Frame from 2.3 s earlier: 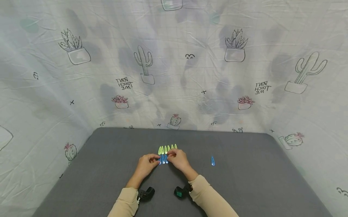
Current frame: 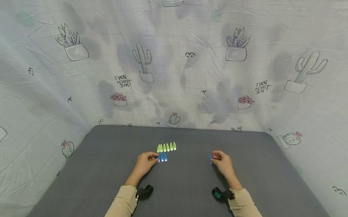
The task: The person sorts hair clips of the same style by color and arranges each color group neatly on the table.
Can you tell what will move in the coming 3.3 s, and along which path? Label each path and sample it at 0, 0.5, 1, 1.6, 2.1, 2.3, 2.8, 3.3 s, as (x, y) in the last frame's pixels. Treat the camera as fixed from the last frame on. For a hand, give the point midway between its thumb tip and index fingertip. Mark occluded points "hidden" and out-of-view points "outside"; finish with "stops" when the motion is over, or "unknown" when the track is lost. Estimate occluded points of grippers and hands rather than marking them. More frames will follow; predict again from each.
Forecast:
blue snap hair clip: (212, 159) (211, 159) (210, 161) (207, 160) (190, 158) (184, 158) (172, 159) (167, 159)
right hand: (211, 157) (210, 159) (210, 160) (206, 158) (189, 157) (183, 157) (170, 158) (167, 158)

